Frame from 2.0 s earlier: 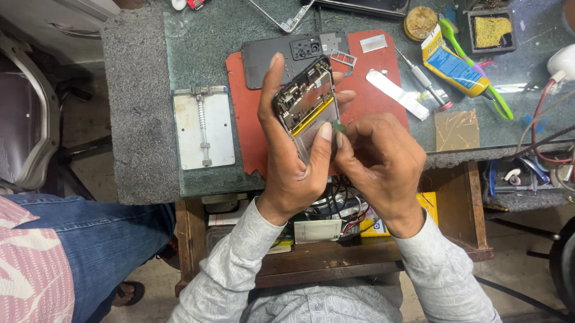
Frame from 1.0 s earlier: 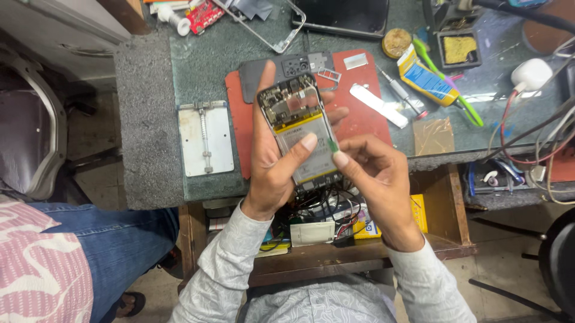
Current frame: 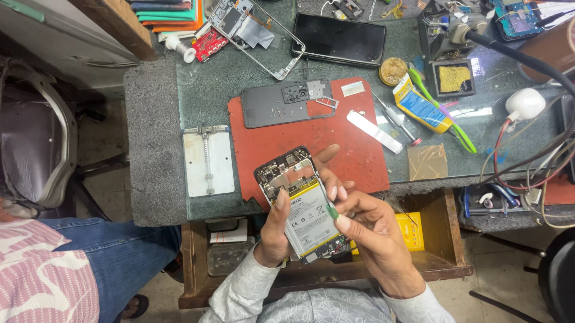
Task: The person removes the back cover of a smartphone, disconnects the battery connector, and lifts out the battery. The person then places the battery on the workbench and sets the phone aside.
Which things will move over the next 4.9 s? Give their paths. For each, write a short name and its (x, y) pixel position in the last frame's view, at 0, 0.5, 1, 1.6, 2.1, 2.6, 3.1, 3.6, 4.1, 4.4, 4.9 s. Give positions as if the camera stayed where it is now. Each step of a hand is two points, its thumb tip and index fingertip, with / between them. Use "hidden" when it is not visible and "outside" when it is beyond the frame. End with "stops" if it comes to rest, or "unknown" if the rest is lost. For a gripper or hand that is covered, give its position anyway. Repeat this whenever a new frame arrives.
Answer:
opened smartphone with exposed battery: (304, 205) (304, 204) (294, 199) (298, 205) (303, 266) (310, 277) (305, 273) (308, 256) (313, 248) (312, 251) (331, 208)
left hand: (281, 197)/(327, 168) (269, 191)/(329, 156) (256, 200)/(306, 161) (273, 220)/(318, 172) (289, 295)/(322, 226) (300, 309)/(326, 241) (293, 292)/(325, 238) (289, 207)/(341, 230) (297, 189)/(349, 234) (297, 186)/(348, 238) (254, 208)/(319, 192)
right hand: (341, 222)/(336, 217) (342, 223)/(339, 215) (337, 215)/(338, 205) (319, 216)/(329, 210) (319, 283)/(324, 274) (332, 292)/(330, 284) (326, 293)/(330, 287) (347, 274)/(321, 254) (343, 291)/(322, 266) (345, 279)/(328, 266) (356, 217)/(354, 213)

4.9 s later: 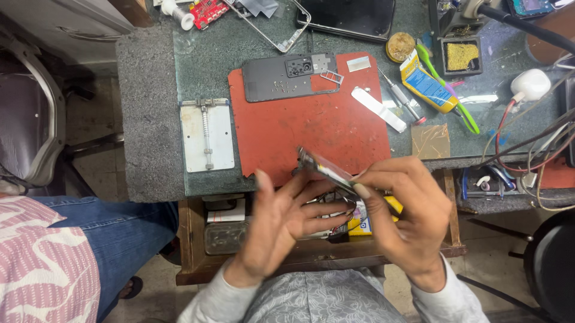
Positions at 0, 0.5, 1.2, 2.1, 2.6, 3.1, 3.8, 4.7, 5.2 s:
opened smartphone with exposed battery: (337, 177) (325, 182) (323, 183) (322, 151) (326, 133) (324, 129) (325, 131) stops
left hand: (259, 176)/(323, 164) (311, 184)/(309, 145) (331, 215)/(314, 150) (340, 176)/(312, 120) (341, 150)/(313, 106) (342, 146)/(314, 104) (344, 147)/(316, 106) (346, 152)/(316, 109) (345, 154)/(318, 111)
right hand: (362, 187)/(361, 181) (325, 215)/(322, 205) (341, 210)/(337, 205) (340, 174)/(332, 157) (344, 142)/(341, 142) (347, 135)/(344, 137) (350, 135)/(347, 137) stops

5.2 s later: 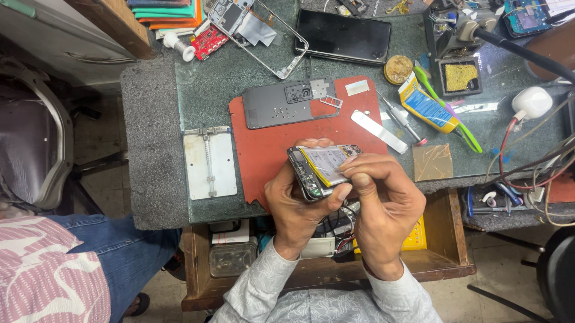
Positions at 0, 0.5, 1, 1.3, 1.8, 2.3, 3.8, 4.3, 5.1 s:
opened smartphone with exposed battery: (326, 169) (326, 169) (325, 170) (325, 171) (325, 171) (326, 172) (327, 183) (334, 194) (328, 192)
left hand: (348, 189)/(319, 143) (347, 190)/(319, 144) (348, 190)/(318, 144) (347, 190)/(319, 146) (348, 191)/(320, 146) (349, 191)/(321, 147) (320, 216)/(308, 150) (323, 230)/(312, 156) (309, 207)/(309, 160)
right hand: (356, 171)/(352, 173) (356, 172)/(352, 173) (358, 170)/(353, 173) (358, 172)/(354, 173) (360, 171)/(354, 172) (362, 171)/(355, 171) (396, 193)/(395, 175) (349, 225)/(367, 208) (349, 222)/(362, 197)

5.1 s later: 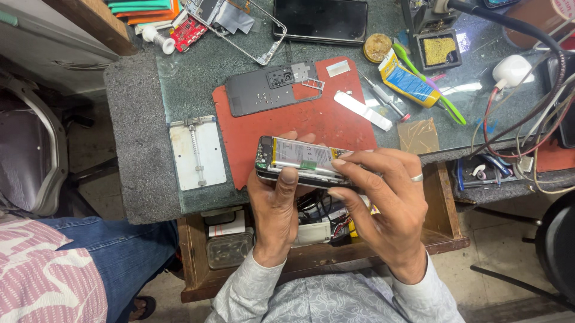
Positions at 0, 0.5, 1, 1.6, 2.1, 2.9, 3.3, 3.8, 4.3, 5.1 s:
opened smartphone with exposed battery: (310, 162) (322, 174) (324, 176) (325, 177) (319, 167) (322, 156) (320, 154) (303, 183) (304, 194) (311, 186)
left hand: (290, 175)/(292, 137) (341, 215)/(308, 143) (343, 215)/(311, 146) (339, 214)/(310, 145) (319, 202)/(297, 139) (303, 185)/(283, 151) (311, 187)/(295, 161) (327, 196)/(321, 180) (328, 198)/(325, 191) (315, 184)/(309, 158)
right hand: (332, 189)/(341, 162) (342, 192)/(338, 178) (343, 193)/(342, 188) (342, 194)/(342, 188) (334, 194)/(335, 174) (363, 186)/(383, 167) (327, 202)/(344, 160) (338, 202)/(334, 181) (342, 202)/(340, 188) (346, 196)/(337, 191)

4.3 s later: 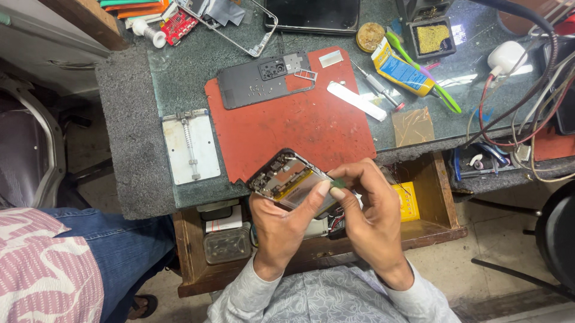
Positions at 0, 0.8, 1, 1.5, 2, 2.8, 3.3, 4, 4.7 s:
opened smartphone with exposed battery: (296, 183) (304, 175) (311, 168) (310, 167) (312, 168) (306, 176) (304, 184) (323, 184) (340, 178)
left hand: (321, 186)/(317, 179) (308, 172)/(302, 147) (305, 172)/(308, 151) (279, 165)/(308, 158) (284, 176)/(312, 163) (286, 186)/(310, 151) (305, 183)/(308, 159) (308, 183)/(290, 147) (310, 188)/(309, 170)
right hand: (335, 190)/(333, 176) (340, 185)/(331, 181) (344, 182)/(338, 176) (352, 180)/(341, 172) (358, 177)/(340, 172) (348, 191)/(337, 182) (340, 182)/(339, 159) (337, 191)/(345, 170) (361, 190)/(387, 180)

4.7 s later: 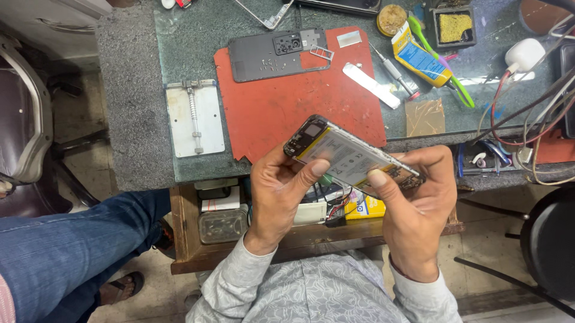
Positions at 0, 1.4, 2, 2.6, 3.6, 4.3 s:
opened smartphone with exposed battery: (353, 159) (344, 155) (320, 169) (305, 144) (293, 129) (296, 123)
left hand: (322, 167)/(322, 149) (343, 182)/(325, 144) (337, 207)/(301, 102) (336, 172)/(286, 94) (333, 153)/(286, 106) (332, 145)/(292, 103)
right hand: (374, 173)/(402, 164) (368, 174)/(393, 164) (359, 176)/(361, 145) (337, 167)/(333, 155) (322, 139)/(321, 138) (328, 121)/(328, 120)

